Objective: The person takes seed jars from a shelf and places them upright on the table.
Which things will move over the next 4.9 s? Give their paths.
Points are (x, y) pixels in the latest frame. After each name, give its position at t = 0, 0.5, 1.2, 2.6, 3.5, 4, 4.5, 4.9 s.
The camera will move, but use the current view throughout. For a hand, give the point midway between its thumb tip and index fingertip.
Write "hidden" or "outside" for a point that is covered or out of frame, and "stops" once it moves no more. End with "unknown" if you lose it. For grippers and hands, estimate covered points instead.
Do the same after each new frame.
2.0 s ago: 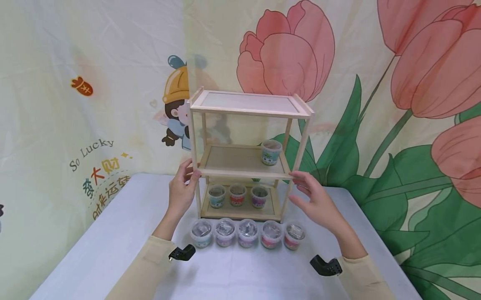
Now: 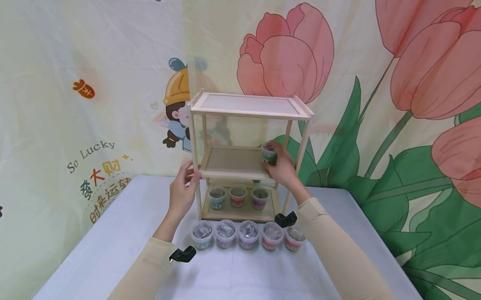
seed jar with teal label: (269, 155) (267, 157) (276, 171) (321, 227) (319, 238) stops
right hand: (264, 153) (260, 156) (270, 175) (314, 229) (312, 241) (311, 242) (310, 234) (282, 216)

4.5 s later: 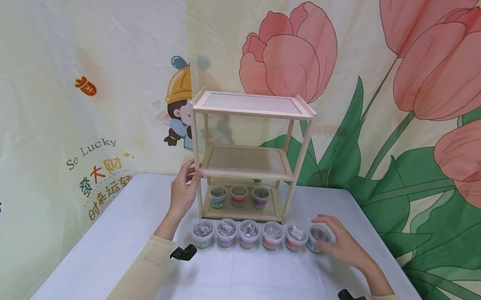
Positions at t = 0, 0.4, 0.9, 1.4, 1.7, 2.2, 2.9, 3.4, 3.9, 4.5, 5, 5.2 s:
seed jar with teal label: (218, 197) (218, 197) (218, 197) (218, 197) (217, 197) (216, 197) (224, 196) (236, 210) (242, 234) (237, 251) (236, 255) (236, 255)
right hand: (311, 234) (283, 216) (230, 198) (213, 193) (213, 198) (213, 199) (217, 199) (230, 214) (235, 238) (232, 256) (232, 261) (232, 261)

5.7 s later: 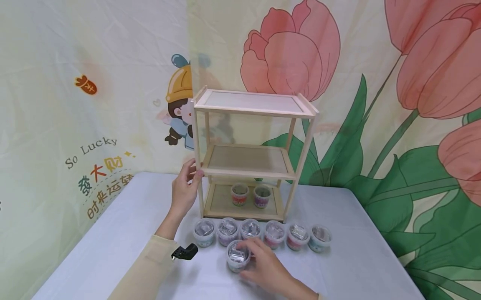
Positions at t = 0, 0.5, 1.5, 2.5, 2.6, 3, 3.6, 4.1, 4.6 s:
seed jar with red label: (240, 194) (240, 194) (239, 194) (237, 187) (239, 186) (245, 191) (262, 209) (271, 230) (267, 246)
right hand: (236, 263) (249, 228) (235, 193) (231, 189) (231, 188) (240, 194) (257, 213) (265, 235) (261, 251)

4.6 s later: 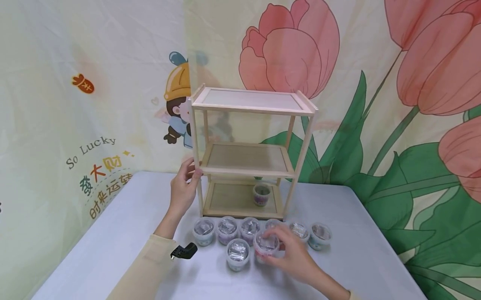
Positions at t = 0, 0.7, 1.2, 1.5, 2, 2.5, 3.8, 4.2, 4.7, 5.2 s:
seed jar with red label: (267, 245) (265, 254) stops
right hand: (261, 250) (259, 260) (259, 261) (260, 262) (276, 240) (266, 202) (257, 196) (257, 195) (253, 194) (266, 201)

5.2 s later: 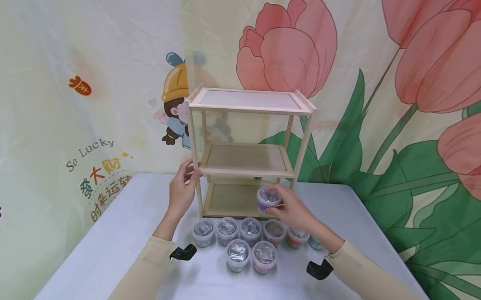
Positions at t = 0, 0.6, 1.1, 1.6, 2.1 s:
seed jar with purple label: (268, 199) (295, 217) (300, 243) (296, 254) (292, 258)
right hand: (265, 202) (292, 223) (296, 249) (291, 259) (288, 262)

